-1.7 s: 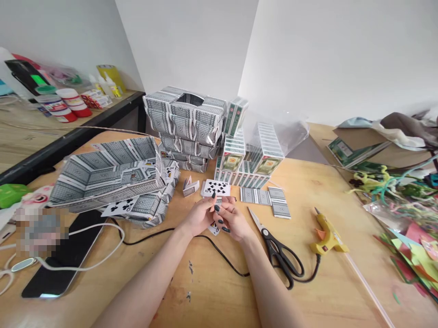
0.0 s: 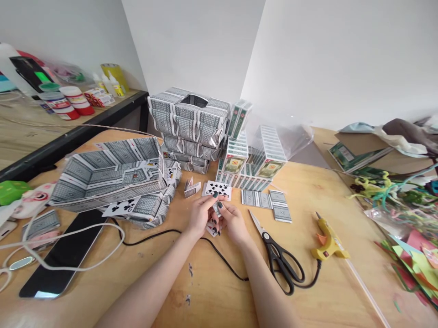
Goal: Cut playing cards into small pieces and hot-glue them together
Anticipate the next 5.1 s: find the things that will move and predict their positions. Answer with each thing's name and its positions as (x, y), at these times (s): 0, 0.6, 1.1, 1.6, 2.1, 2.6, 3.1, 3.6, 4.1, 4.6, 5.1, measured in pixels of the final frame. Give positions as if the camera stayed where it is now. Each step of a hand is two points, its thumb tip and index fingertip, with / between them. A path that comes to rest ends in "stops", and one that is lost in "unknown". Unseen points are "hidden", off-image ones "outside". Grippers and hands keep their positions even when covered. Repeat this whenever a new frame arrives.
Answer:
small folded playing card piece: (218, 208) (226, 204) (225, 205) (226, 204) (225, 202) (227, 200) (224, 205) stops
left hand: (218, 197)/(225, 199) (224, 204)/(226, 205) (224, 205)/(228, 204) (223, 207)/(229, 205) (221, 203)/(216, 213) (223, 203)/(222, 208) (222, 206)/(218, 212) (224, 209)/(220, 215) (226, 206)/(220, 218) (227, 208)/(226, 210) (220, 202)/(223, 214)
right hand: (219, 204)/(216, 213) (233, 197)/(234, 206) (231, 198)/(229, 205) (234, 197)/(230, 202) (234, 197)/(226, 202) (233, 196)/(227, 198) (229, 198)/(230, 208) (231, 199)/(231, 211) (231, 198)/(228, 210) (233, 198)/(226, 196) (233, 197)/(230, 204)

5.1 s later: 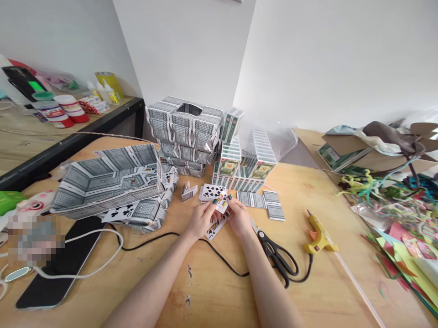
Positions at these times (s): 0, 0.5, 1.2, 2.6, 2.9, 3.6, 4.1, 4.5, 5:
small folded playing card piece: (222, 206) (223, 210) (217, 213) (214, 199) stops
black-handled scissors: (271, 249) (271, 249) (268, 254) (226, 240) (225, 237) stops
left hand: (217, 203)/(219, 215) (221, 206)/(219, 211) (221, 206)/(217, 210) (208, 198)/(207, 207) stops
right hand: (229, 198)/(226, 205) (227, 199)/(225, 206) (259, 224)/(258, 222) (235, 257)/(221, 243) (231, 248)/(220, 240) (231, 248)/(223, 248) (229, 245)/(221, 245) (229, 244)/(222, 246) (225, 244)/(223, 250)

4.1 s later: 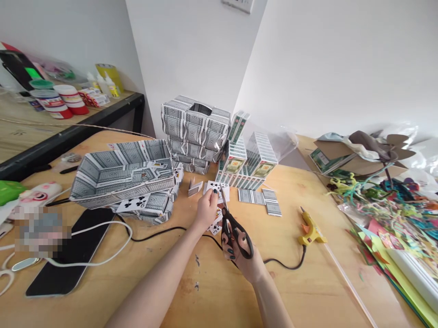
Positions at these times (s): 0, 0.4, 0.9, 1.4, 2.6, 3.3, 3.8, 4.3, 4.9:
black-handled scissors: (231, 225) (231, 225) (231, 226) (231, 226) (230, 229) (244, 241) (264, 232) (267, 234) (267, 234)
left hand: (216, 194)/(215, 202) (216, 194)/(213, 203) (215, 194)/(213, 203) (215, 195)/(214, 202) (219, 194)/(221, 199) (214, 191)/(219, 191) (219, 192)/(223, 196) stops
right hand: (238, 233)/(228, 235) (237, 232)/(229, 236) (234, 233)/(230, 239) (233, 233)/(228, 237) (227, 232)/(226, 240) (249, 247)/(234, 242) (274, 245)/(268, 229) (249, 213)/(246, 210) (232, 195)/(233, 202)

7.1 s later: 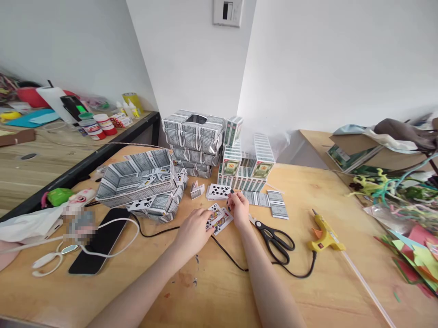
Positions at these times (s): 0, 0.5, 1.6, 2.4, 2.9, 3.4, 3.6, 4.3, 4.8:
playing card with a court figure: (214, 215) (220, 212) (214, 194) (218, 188) (214, 197) (218, 196) stops
left hand: (210, 224)/(213, 212) (214, 215)/(218, 210) (209, 188)/(214, 196) (218, 192)/(219, 183) (216, 191)/(216, 190) (217, 194)/(218, 192) (218, 193)/(218, 194) (218, 193)/(217, 199) (218, 194)/(217, 200)
right hand: (231, 193)/(231, 200) (228, 193)/(229, 199) (212, 206)/(218, 187) (221, 199)/(220, 195) (214, 205)/(213, 199) (221, 197)/(221, 200) stops

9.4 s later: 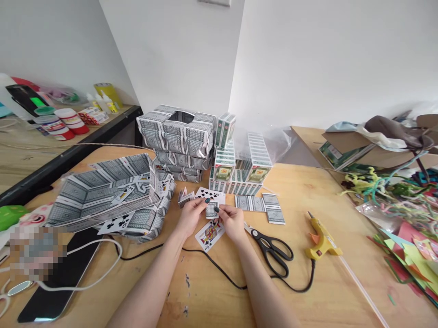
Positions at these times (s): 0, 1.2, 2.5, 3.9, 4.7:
left hand: (209, 203)/(211, 204) (203, 203)/(203, 210) (208, 204)/(208, 212) (210, 204)/(208, 213) (212, 204)/(212, 212)

